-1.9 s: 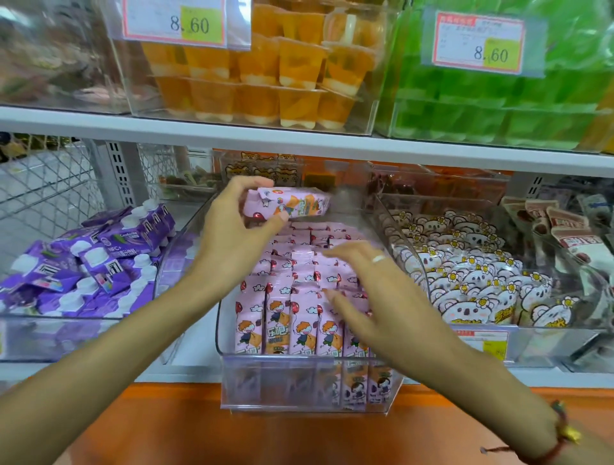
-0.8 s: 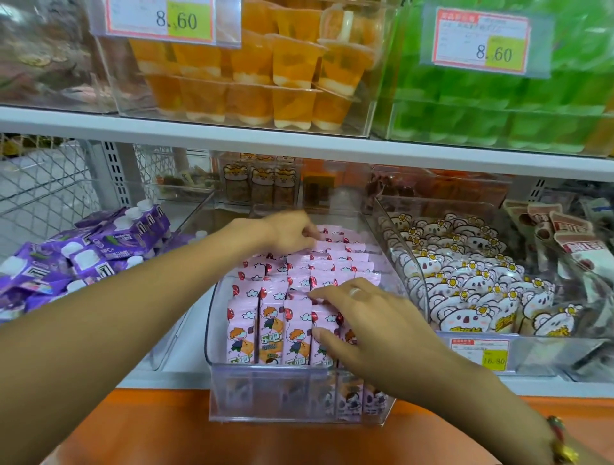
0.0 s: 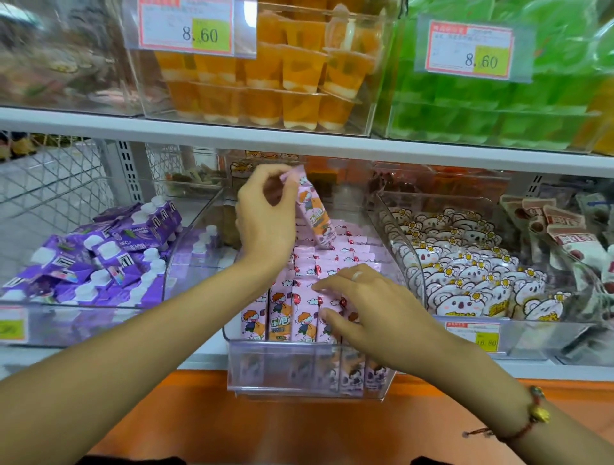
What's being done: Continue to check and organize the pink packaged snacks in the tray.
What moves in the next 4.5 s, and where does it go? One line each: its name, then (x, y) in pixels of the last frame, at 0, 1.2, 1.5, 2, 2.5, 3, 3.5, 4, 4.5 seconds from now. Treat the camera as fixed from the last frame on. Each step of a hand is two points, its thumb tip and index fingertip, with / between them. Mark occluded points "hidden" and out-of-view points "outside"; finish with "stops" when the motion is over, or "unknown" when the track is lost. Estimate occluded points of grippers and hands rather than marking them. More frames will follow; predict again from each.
pink snack packet: (311, 207) (332, 245) (329, 241) (332, 248) (315, 223) (322, 244) (312, 217) (315, 217) hidden
left hand: (293, 173)/(296, 174) (327, 270)/(317, 241) (335, 262)/(327, 237) (331, 253)/(331, 240) (326, 246)/(315, 216) (310, 235)/(287, 200) (297, 215)/(287, 202) (316, 217)/(307, 194) (327, 246)/(314, 252)
right hand: (316, 302)/(305, 277) (340, 240)/(325, 228) (332, 245)/(342, 235) (336, 240)/(336, 226) (316, 270)/(330, 218) (324, 264)/(325, 242) (345, 242)/(349, 220) (311, 308)/(305, 270) (310, 309)/(302, 272)

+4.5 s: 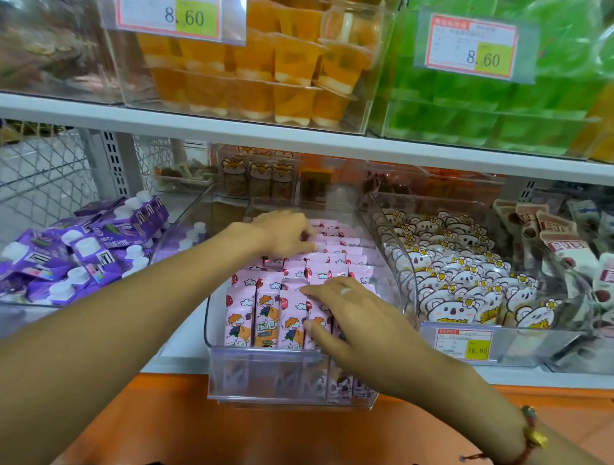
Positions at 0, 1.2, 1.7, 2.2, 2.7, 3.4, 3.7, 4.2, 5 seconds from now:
pink snack packet: hidden (296, 209) (315, 251) (328, 231) (332, 246) (326, 243) (320, 256) (310, 246) (288, 224)
left hand: (319, 247)/(305, 253) (278, 174)/(280, 169) (291, 216)/(293, 190) (330, 268)/(313, 236) (336, 272)/(328, 240) (323, 276)/(323, 239) (316, 285)/(318, 248) (318, 248)/(275, 198) (292, 226)/(286, 204)
right hand: (299, 313)/(292, 275) (306, 280)/(305, 257) (316, 252)/(313, 236) (337, 241)/(335, 232) (323, 248)/(342, 231) (341, 245)/(337, 213) (334, 263)/(331, 228) (332, 256)/(337, 233) (304, 306)/(300, 272)

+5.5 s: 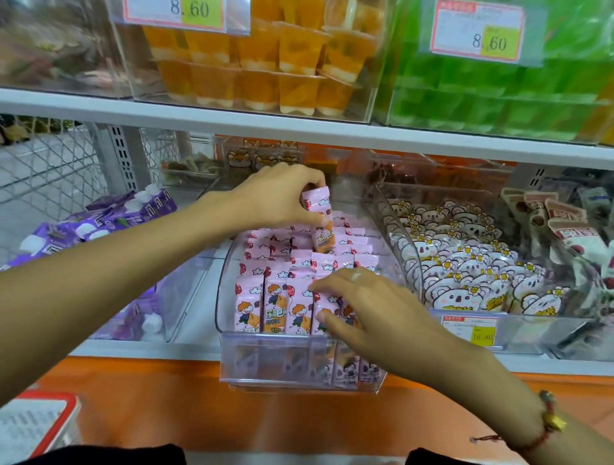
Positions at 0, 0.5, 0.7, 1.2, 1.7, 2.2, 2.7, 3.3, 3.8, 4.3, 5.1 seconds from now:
pink snack packet: hidden hidden hidden (324, 256) (299, 217) (333, 243) (341, 229) (344, 245) (344, 243) (326, 232) (311, 216)
left hand: (333, 224)/(322, 204) (333, 245)/(334, 215) (330, 242)/(321, 244) (334, 239)/(330, 232) (279, 179)/(282, 175) (310, 249)/(318, 226) (336, 253)/(327, 223) (343, 250)/(339, 232) (340, 251)/(341, 231) (328, 253)/(321, 217) (297, 216)/(286, 182)
right hand: (312, 306)/(300, 277) (318, 303)/(303, 279) (328, 296)/(316, 275) (330, 299)/(322, 280) (337, 261)/(338, 247) (339, 238)/(331, 235) (357, 229)/(352, 214) (348, 230)/(346, 220) (347, 231)/(351, 205) (335, 258)/(346, 201) (345, 231)/(366, 200)

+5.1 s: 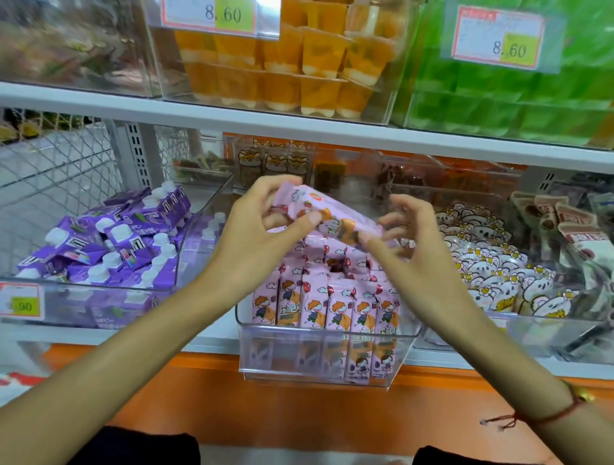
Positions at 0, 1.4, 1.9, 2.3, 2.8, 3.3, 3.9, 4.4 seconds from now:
pink snack packet: hidden hidden (338, 277) (340, 279) (329, 222) (358, 244) (359, 237) (366, 247)
left hand: (316, 215)/(306, 182) (342, 251)/(344, 247) (341, 276)/(339, 273) (338, 263)/(337, 269) (309, 180)/(314, 180) (351, 245)/(353, 224) (365, 255)/(359, 225) (360, 237)/(372, 247)
right hand: (362, 229)/(382, 200) (339, 307)/(329, 269) (341, 308)/(342, 283) (342, 311)/(341, 284) (365, 242)/(360, 234) (363, 238)/(357, 224) (368, 235)/(366, 207) (377, 228)/(371, 222)

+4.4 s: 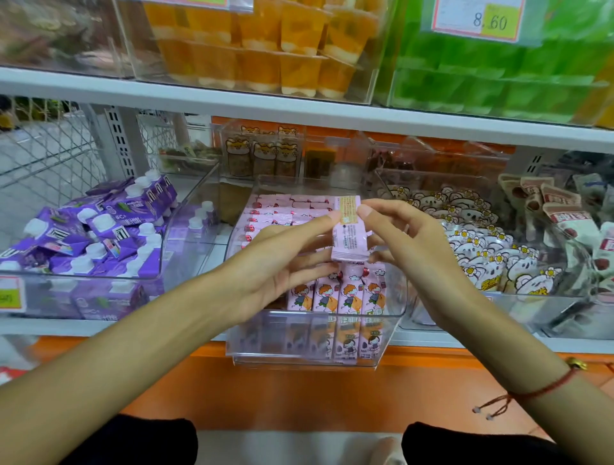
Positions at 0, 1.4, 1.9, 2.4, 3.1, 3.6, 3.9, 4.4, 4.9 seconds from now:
pink snack packet: (349, 228) (353, 202) (310, 207) (329, 232) hidden hidden hidden hidden hidden
pink snack packet: (325, 307) (325, 307) (325, 307) (325, 307) (325, 307) (333, 274) (338, 239) (338, 235) (331, 221)
left hand: (342, 218)/(355, 228) (341, 228)/(337, 176) (312, 207)/(302, 181) (342, 230)/(345, 202) (325, 251)/(317, 265) (353, 269)/(343, 231) (340, 234)/(336, 211) (340, 232)/(325, 207) (327, 227)/(324, 204)
right hand: (360, 209)/(355, 204) (378, 204)/(376, 190) (329, 263)/(324, 253) (319, 291)/(318, 260) (319, 289)/(321, 264) (342, 230)/(343, 234) (373, 201)/(362, 191) (351, 214)/(346, 203) (344, 226)/(339, 207)

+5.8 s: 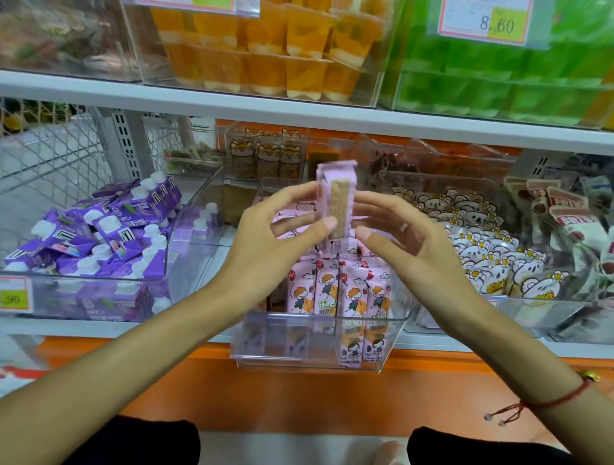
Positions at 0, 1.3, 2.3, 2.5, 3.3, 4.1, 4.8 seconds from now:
pink snack packet: (336, 206) (318, 222) (328, 307) stops
pink snack packet: hidden hidden hidden hidden hidden (340, 188) (332, 228)
left hand: (333, 222)/(330, 181) (319, 204)/(309, 189) (311, 296)/(319, 262) (304, 294)/(319, 270) (323, 205)/(333, 197) (342, 166)/(341, 167) (294, 199)/(302, 192)
right hand: (353, 231)/(347, 199) (325, 268)/(333, 215) (326, 285)/(331, 258) (322, 296)/(320, 260) (391, 244)/(387, 221) (384, 243)/(384, 229) (335, 214)/(315, 223)

